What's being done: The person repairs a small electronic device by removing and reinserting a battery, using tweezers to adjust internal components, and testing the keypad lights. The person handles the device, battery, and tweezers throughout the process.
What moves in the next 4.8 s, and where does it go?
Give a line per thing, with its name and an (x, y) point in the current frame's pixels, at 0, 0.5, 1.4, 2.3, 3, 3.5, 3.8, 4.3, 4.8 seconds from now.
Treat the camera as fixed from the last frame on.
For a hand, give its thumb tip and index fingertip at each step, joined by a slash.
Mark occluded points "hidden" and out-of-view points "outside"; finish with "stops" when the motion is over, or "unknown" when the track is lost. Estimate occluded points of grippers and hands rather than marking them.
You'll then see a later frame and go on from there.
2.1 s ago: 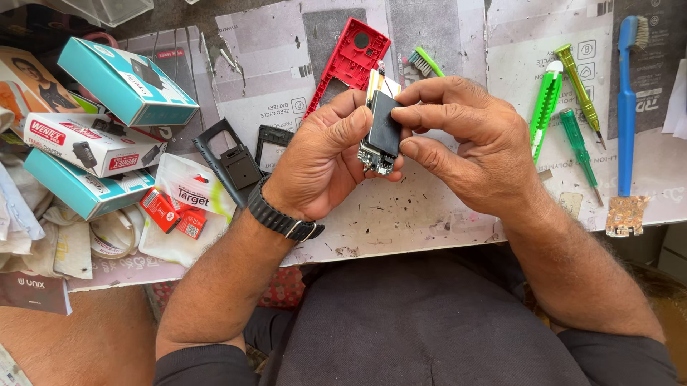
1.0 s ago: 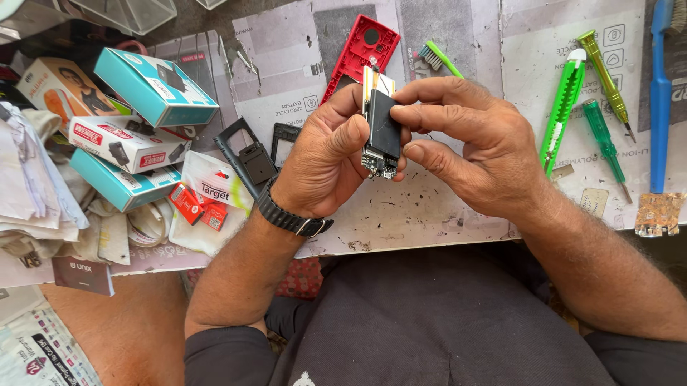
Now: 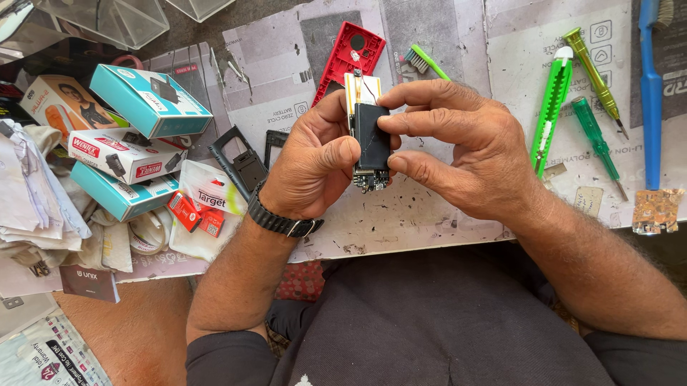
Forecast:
phone circuit board with screen: (366, 131) (366, 130) (364, 134) (352, 135) (370, 132) (404, 137) (396, 137) (396, 138) (404, 120)
left hand: (349, 145)/(376, 104) (348, 145)/(374, 99) (351, 156)/(373, 108) (340, 151)/(332, 151) (361, 142)/(329, 142) (407, 152)/(359, 157) (401, 150)/(356, 155) (402, 145)/(352, 147) (402, 128)/(355, 134)
right hand: (390, 169)/(384, 127) (390, 168)/(383, 132) (389, 187)/(384, 130) (380, 192)/(403, 89) (410, 167)/(421, 110) outside (596, 189)/(605, 185) (378, 257)/(389, 263) (390, 242)/(396, 246)

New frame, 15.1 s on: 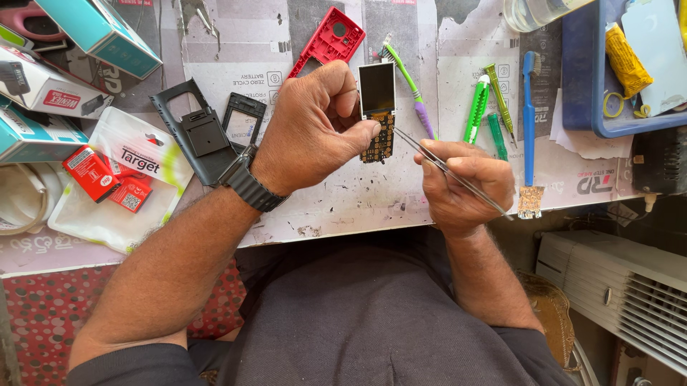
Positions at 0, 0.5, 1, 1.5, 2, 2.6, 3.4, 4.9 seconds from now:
phone circuit board with screen: (378, 112) (372, 99) (381, 96) (379, 85) (360, 104) (356, 100) (365, 88) (371, 86)
black battery: hidden hidden hidden hidden (368, 122) (367, 109) (379, 82) (381, 91)
metal tweezers: (453, 175) (417, 153) (420, 163) (423, 174) stops
left hand: (371, 124)/(335, 117) (371, 112)/(326, 102) (383, 107)/(345, 97) (378, 93)/(360, 87) (348, 81)/(360, 78) (339, 81)/(360, 77) (344, 58)/(369, 66) (349, 63)/(368, 68)
right hand: (430, 159)/(459, 155) (420, 176)/(427, 135) (393, 113)/(385, 96) (390, 107)/(395, 88) (385, 164)/(374, 107) (366, 160)/(372, 102) (379, 129)/(385, 81) (381, 140)/(387, 91)

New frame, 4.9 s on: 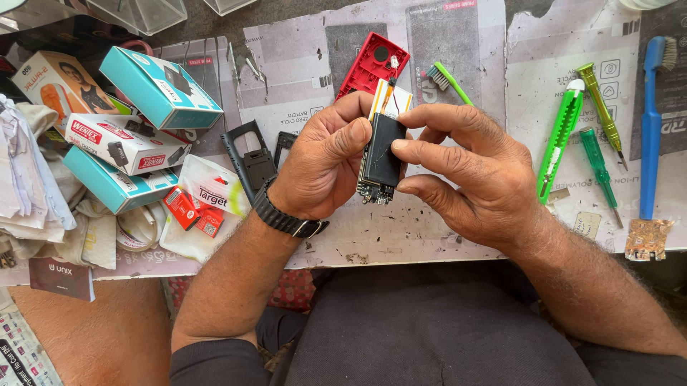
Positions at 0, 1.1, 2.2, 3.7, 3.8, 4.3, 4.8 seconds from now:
phone circuit board with screen: (382, 139) (417, 153) (326, 136) (407, 196) (426, 200) hidden hidden
black battery: (385, 150) (400, 192) (327, 173) (327, 173) (327, 173) (327, 173) hidden
red battery: (181, 208) (181, 208) (181, 208) (181, 208) (181, 208) (196, 192) (191, 250)
left hand: (356, 122)/(387, 114) (404, 120)/(426, 129) (322, 119)/(320, 123) (398, 181)/(415, 177) (416, 175)/(436, 174) (463, 151)/(473, 154) (432, 166)/(441, 160)
right hand: (393, 194)/(395, 147) (415, 208)/(431, 162) (399, 166)/(388, 144) (339, 131)/(336, 108) (292, 176)/(281, 157) (210, 199)/(221, 178) (227, 244)/(207, 213)

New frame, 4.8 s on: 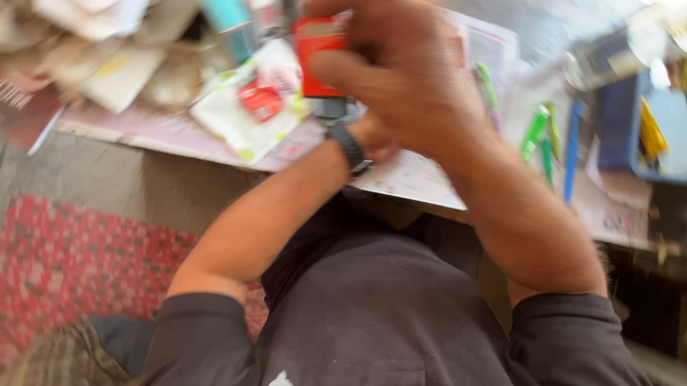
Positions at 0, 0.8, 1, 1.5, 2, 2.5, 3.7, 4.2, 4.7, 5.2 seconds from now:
phone circuit board with screen: hidden (462, 99) (460, 94) (457, 84) (463, 81) stops
red battery: (322, 56) (474, 103) (471, 97) (467, 87) (470, 83) (470, 82) (473, 83) (473, 83) (473, 81) (466, 86)
left hand: (451, 117)/(450, 123) (466, 81)/(471, 90) (460, 72)/(468, 83) (454, 68)/(461, 75) (461, 65)/(462, 74) (461, 62)/(459, 74) (462, 61)/(459, 72) (462, 61)/(459, 71) (458, 63)/(459, 65) (456, 59)/(462, 64)
right hand: (340, 75)/(334, 40) (483, 107)/(490, 87) (473, 112)/(482, 91) (456, 120)/(480, 80) (461, 116)/(484, 77) (464, 111)/(481, 79) (466, 113)/(484, 83) (467, 114)/(484, 83) (462, 120)/(487, 81) (458, 123)/(509, 74)

